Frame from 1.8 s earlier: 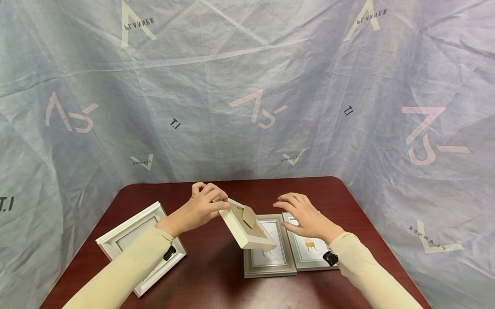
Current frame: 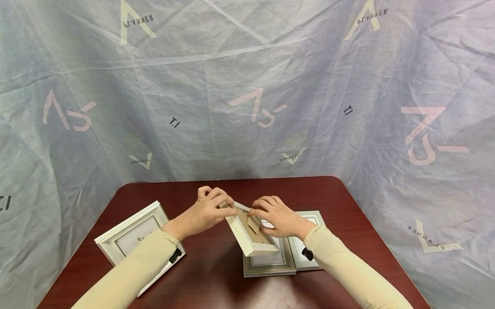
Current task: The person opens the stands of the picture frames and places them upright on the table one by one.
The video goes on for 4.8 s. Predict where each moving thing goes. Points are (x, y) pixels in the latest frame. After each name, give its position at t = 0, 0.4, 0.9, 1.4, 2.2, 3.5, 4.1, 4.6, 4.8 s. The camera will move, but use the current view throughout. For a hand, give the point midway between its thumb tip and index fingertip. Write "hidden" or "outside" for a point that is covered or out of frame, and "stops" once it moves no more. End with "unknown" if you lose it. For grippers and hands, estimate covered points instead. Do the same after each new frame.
cream picture frame with gold trim: (252, 230) (252, 231) (253, 232) (250, 234) (247, 234) (238, 231) (237, 230) (235, 228) (234, 226)
right hand: (255, 221) (257, 222) (259, 222) (262, 220) (260, 220) (279, 215) (286, 217) stops

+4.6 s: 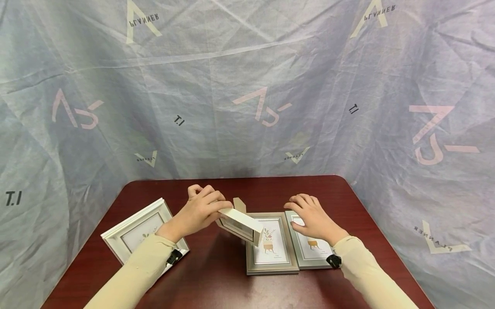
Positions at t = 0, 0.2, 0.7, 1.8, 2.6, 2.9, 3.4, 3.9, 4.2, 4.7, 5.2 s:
cream picture frame with gold trim: (238, 226) (237, 224) (235, 220) (236, 218) (235, 216) (233, 215) (225, 211) (218, 211) (215, 213) (212, 215) (211, 214)
left hand: (229, 212) (230, 210) (231, 204) (232, 201) (230, 199) (227, 195) (218, 190) (212, 189) (208, 190) (204, 191) (202, 190)
right hand: (289, 215) (288, 216) (283, 217) (267, 219) (260, 214) (257, 210) (248, 205) (240, 203) (238, 204) (234, 206) (232, 205)

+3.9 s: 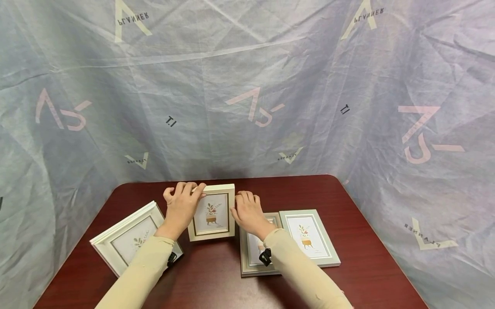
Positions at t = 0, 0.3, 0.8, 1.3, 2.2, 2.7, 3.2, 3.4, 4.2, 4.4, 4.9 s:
left hand: (205, 191) (202, 192) (197, 193) (195, 192) (197, 192) (199, 193) (210, 197) (216, 203) (237, 234) (241, 242) (244, 247)
right hand: (234, 204) (231, 206) (227, 208) (225, 207) (225, 206) (228, 207) (241, 208) (246, 209) (263, 216) stops

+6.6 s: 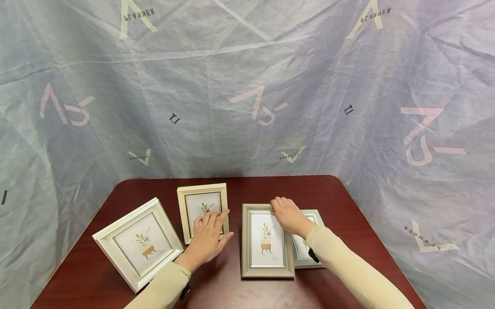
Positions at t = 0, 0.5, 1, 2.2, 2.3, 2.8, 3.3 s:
silver-taupe picture frame: (267, 239) (267, 242) (267, 243) (268, 228) (268, 227) (271, 225) (273, 224)
left hand: (231, 222) (230, 224) (230, 224) (222, 209) (221, 207) (218, 205) (217, 205)
right hand: (273, 211) (273, 210) (271, 211) (273, 199) (273, 199) (273, 200) (277, 206)

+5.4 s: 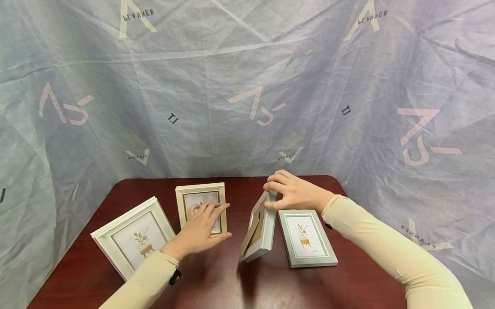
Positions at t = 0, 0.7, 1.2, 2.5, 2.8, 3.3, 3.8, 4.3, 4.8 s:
silver-taupe picture frame: (259, 226) (255, 225) (254, 225) (254, 226) (255, 226) (254, 226) (253, 225) (256, 222) (260, 216)
left hand: (230, 220) (238, 224) (246, 233) (241, 233) (235, 232) (231, 229) (232, 227) (228, 218) (223, 215)

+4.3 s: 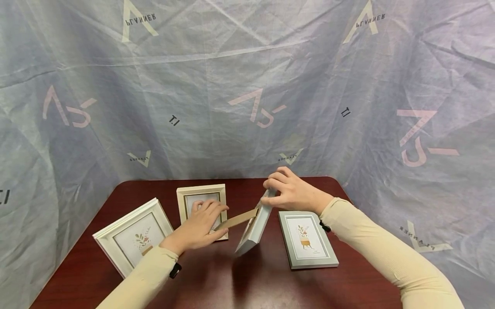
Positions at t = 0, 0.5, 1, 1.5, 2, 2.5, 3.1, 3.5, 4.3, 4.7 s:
silver-taupe picture frame: (256, 222) (260, 216) (266, 210) (268, 208) (267, 209) (263, 209) (259, 210) (256, 211) (241, 222) (239, 228)
left hand: (229, 219) (224, 216) (223, 213) (222, 207) (223, 203) (228, 200) (236, 206) (232, 208) (217, 219) (214, 225)
right hand: (266, 202) (269, 194) (271, 189) (272, 185) (271, 186) (268, 186) (265, 186) (261, 187) (244, 197) (241, 202)

